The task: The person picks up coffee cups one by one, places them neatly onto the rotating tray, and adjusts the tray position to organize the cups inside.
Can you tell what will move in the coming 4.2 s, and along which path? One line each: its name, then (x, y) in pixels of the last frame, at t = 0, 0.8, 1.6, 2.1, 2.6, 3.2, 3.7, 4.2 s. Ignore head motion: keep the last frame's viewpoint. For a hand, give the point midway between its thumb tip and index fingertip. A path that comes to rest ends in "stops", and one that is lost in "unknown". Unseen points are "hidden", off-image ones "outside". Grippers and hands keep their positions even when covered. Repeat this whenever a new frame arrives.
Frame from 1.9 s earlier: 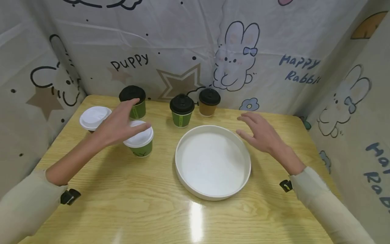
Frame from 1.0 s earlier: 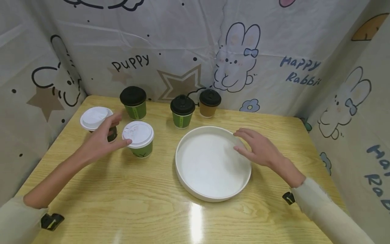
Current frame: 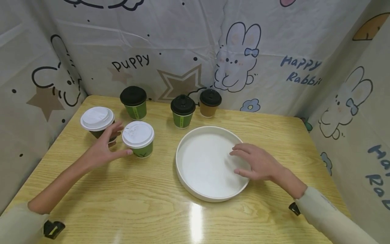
green paper cup with white lid: (140, 139) (140, 139) (140, 139) (140, 139) (140, 138) (144, 136) (151, 135) (159, 134)
left hand: (125, 135) (129, 138) (131, 140) (134, 139) (136, 138) (139, 135) (146, 134) (154, 134)
right hand: (227, 161) (229, 173) (228, 183) stops

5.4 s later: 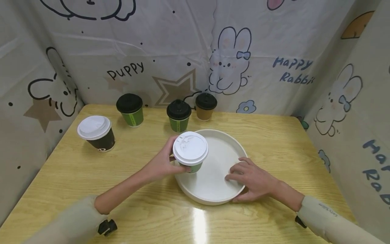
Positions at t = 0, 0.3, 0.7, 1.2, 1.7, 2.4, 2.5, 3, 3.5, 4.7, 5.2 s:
green paper cup with white lid: (191, 152) (196, 156) (202, 162) (207, 167) (208, 173) (211, 177) (211, 177) (211, 179) stops
left hand: (184, 150) (189, 155) (195, 161) (199, 165) (201, 172) (203, 176) (203, 176) (203, 178) (202, 179) (198, 171) (210, 187)

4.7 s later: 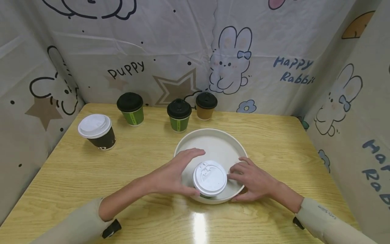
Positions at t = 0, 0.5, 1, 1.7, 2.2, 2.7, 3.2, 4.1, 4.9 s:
green paper cup with white lid: (210, 180) (210, 180) (210, 180) (206, 178) (203, 177) (200, 175) (197, 172) stops
left hand: (199, 170) (210, 186) (208, 187) (204, 186) (202, 185) (198, 183) (193, 179) (190, 177) (189, 177)
right hand: (224, 186) (224, 187) (223, 186) (220, 189) (218, 191) (215, 192) (212, 193) (209, 194) (222, 190)

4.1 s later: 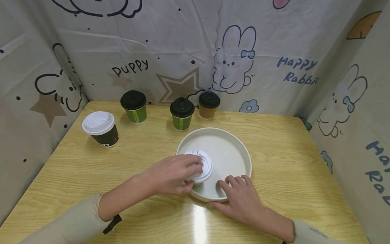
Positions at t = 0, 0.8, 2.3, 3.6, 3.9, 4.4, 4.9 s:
left hand: (193, 175) (192, 175) (189, 153) (169, 120) (170, 118) (173, 118) (176, 116)
right hand: (211, 193) (224, 189) unknown

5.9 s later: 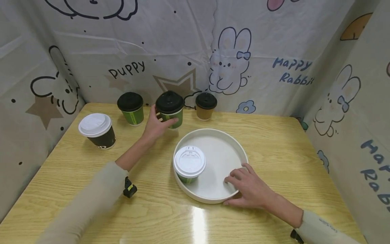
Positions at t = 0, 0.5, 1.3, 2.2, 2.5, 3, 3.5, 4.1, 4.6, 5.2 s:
green paper cup with black lid: (171, 110) (169, 111) (194, 128) (230, 163) (230, 168) (228, 175) (223, 176) (221, 178) (219, 180) (217, 181)
left hand: (166, 111) (165, 113) (189, 130) (221, 161) (221, 167) (221, 175) (217, 176) (214, 177) (212, 179) (209, 180)

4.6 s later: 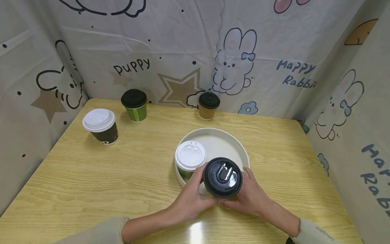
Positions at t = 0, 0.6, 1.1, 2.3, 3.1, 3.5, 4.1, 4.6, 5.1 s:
left hand: (215, 177) (212, 179) (212, 178) (207, 180) (194, 184) (204, 178) (221, 185) (220, 185) unknown
right hand: (217, 187) (216, 187) (217, 186) (216, 187) (217, 188) (216, 187) (216, 186) (217, 187) (226, 183)

